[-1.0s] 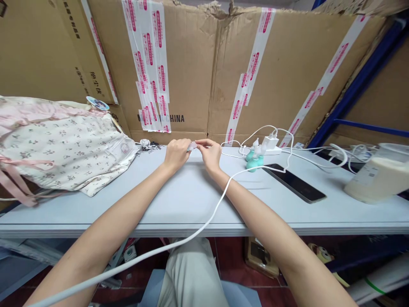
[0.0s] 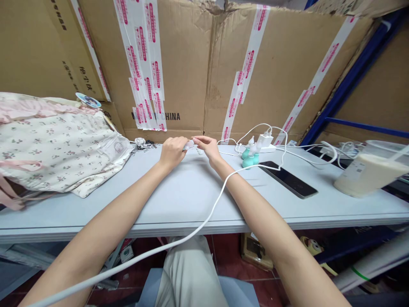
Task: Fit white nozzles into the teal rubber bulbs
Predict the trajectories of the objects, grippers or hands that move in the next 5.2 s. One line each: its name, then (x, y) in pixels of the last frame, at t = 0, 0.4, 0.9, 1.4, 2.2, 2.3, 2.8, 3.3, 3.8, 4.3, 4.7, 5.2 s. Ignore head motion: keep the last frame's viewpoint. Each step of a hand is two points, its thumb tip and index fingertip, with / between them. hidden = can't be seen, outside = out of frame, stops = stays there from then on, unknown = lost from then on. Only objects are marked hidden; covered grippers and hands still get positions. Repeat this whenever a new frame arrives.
teal rubber bulb: (185, 147) (183, 146) (156, 138) (156, 138) (157, 137) (157, 138) (166, 137) (187, 151) (178, 145) (181, 146) (187, 149) (187, 153)
translucent white nozzle: (190, 143) (188, 142) (160, 135) (158, 135) (159, 135) (159, 135) (172, 134) (193, 150) (181, 142) (185, 141) (193, 144) (191, 149)
left hand: (188, 145)/(187, 144) (186, 143)/(185, 142) (162, 136)/(159, 137) (162, 136)/(159, 138) (163, 137)/(160, 139) (163, 137)/(160, 139) (172, 136)/(171, 133) (195, 153)/(193, 152) (189, 143)/(187, 145) (188, 147)/(188, 140) (198, 147)/(192, 144) (199, 155)/(194, 150)
right hand: (192, 139)/(192, 139) (195, 137)/(194, 139) (195, 145)/(192, 145) (195, 149)/(191, 147) (194, 148)/(192, 148) (194, 148)/(193, 149) (182, 128)/(181, 128) (196, 155)/(194, 154) (204, 153)/(205, 150) (202, 156)/(204, 153) (200, 139)/(197, 137) (198, 147)/(192, 147)

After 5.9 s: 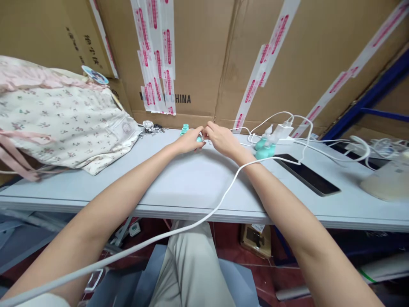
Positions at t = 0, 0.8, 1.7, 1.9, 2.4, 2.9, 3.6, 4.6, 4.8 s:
teal rubber bulb: (199, 139) (199, 141) (181, 112) (155, 117) (161, 123) (163, 123) (166, 119) (188, 120) (189, 121)
translucent white nozzle: (203, 135) (203, 137) (183, 103) (155, 111) (161, 117) (163, 117) (167, 112) (197, 113) (197, 113)
left hand: (204, 144)/(206, 138) (204, 146)/(206, 140) (190, 104)/(188, 103) (160, 109)/(158, 108) (168, 118)/(166, 117) (169, 118)/(168, 116) (173, 115)/(172, 111) (194, 121)/(194, 116) (193, 120)/(193, 120)
right hand: (205, 134)/(205, 136) (205, 136)/(204, 137) (222, 121)/(222, 125) (206, 137)/(208, 140) (194, 135)/(197, 138) (194, 138)/(196, 140) (198, 126)/(198, 126) (196, 111)/(197, 108) (193, 113)/(196, 108)

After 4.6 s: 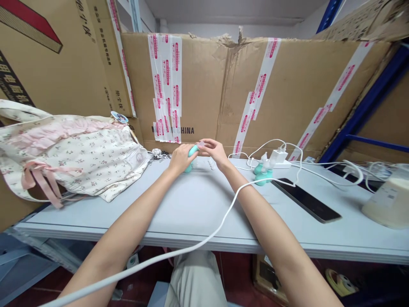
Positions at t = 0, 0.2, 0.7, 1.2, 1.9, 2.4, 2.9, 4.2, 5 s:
teal rubber bulb: (192, 151) (193, 151) (190, 149) (174, 145) (177, 145) (191, 148) (196, 154) (187, 173) (187, 174)
translucent white nozzle: (200, 147) (200, 147) (200, 142) (200, 159) (196, 166) stops
left hand: (198, 152)/(197, 147) (197, 151)/(196, 150) (195, 148)/(192, 152) (180, 142)/(177, 143) (182, 142)/(179, 143) (196, 148)/(195, 146) (197, 149)/(198, 141) (177, 146)/(178, 154) (180, 147)/(181, 155)
right hand: (199, 146)/(199, 142) (197, 147)/(199, 142) (197, 144)/(196, 140) (199, 162)/(197, 159) (196, 169)/(194, 164) (194, 149)/(194, 143) (198, 146)/(200, 146) (187, 172)/(186, 166) (265, 162)/(267, 161)

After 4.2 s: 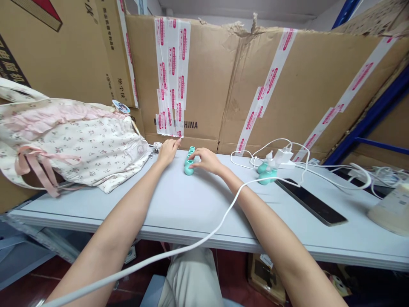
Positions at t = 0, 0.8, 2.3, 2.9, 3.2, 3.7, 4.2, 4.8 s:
teal rubber bulb: (264, 178) (264, 178) (199, 130) (192, 136) (191, 139) (191, 140) (189, 139) (187, 139)
translucent white nozzle: hidden (271, 163) (206, 126) (199, 133) (198, 136) (196, 137) (194, 135) (193, 136)
left hand: (180, 139)/(181, 148) (183, 141)/(183, 149) (211, 129)/(206, 126) (198, 134)/(199, 133) (196, 140)/(199, 138) (191, 140)/(195, 138) stops
right hand: (189, 167)/(189, 161) (272, 160)/(274, 159) (213, 126)/(214, 125) (204, 127)/(202, 131) (203, 133)/(202, 133) (200, 134)/(200, 136) (197, 133)/(197, 133) (196, 134)/(197, 135)

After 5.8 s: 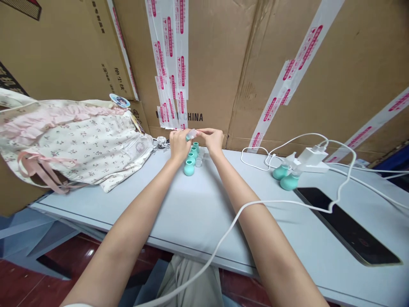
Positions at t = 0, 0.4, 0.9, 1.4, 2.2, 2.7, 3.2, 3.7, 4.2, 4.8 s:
teal rubber bulb: (187, 137) (187, 138) (188, 138) (190, 137) (177, 146) (181, 147) (183, 146) (182, 147) (181, 146) (191, 139)
translucent white nozzle: (192, 134) (192, 133) (193, 133) (196, 131) (182, 144) (184, 144) (186, 144) (185, 143) (183, 142) (196, 137)
left hand: (191, 136)/(194, 131) (191, 135)/(194, 130) (193, 136)/(195, 131) (194, 133)/(196, 127) (182, 145)/(181, 142) (186, 147)/(186, 146) (188, 148)/(185, 143) (187, 147)/(185, 144) (186, 145)/(183, 143) (192, 138)/(197, 134)
right hand: (197, 131)/(196, 130) (196, 130)/(197, 129) (198, 129)/(198, 128) (199, 126)/(201, 125) (214, 149)/(214, 148) (215, 145)/(213, 146) (213, 153)/(210, 153) (212, 155)/(210, 152) (213, 155)/(214, 153) (197, 141)/(198, 133)

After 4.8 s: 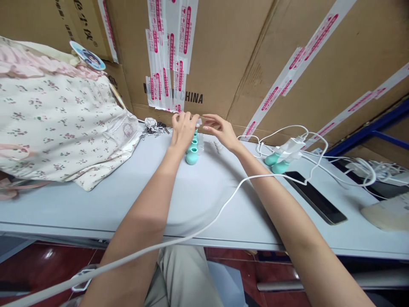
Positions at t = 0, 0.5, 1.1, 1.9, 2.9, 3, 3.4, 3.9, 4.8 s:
teal rubber bulb: (193, 125) (197, 123) (213, 123) (218, 134) (220, 134) (219, 133) (219, 135) (220, 135) (217, 138)
translucent white nozzle: (199, 122) (203, 122) (221, 119) (226, 130) (228, 131) (227, 131) (228, 130) (227, 132) (224, 137)
left hand: (196, 123)/(199, 118) (201, 124)/(204, 118) (224, 125)/(225, 107) (229, 136)/(228, 135) (232, 135)/(229, 138) (230, 135)/(228, 138) (233, 139)/(228, 140) (232, 137)/(227, 140) (227, 142)/(224, 145)
right hand: (203, 127)/(202, 118) (206, 122)/(203, 119) (225, 123)/(221, 123) (235, 131)/(229, 129) (235, 132)/(230, 130) (231, 132)/(230, 130) (239, 129)/(234, 127) (233, 135)/(229, 133) (233, 138)/(227, 138)

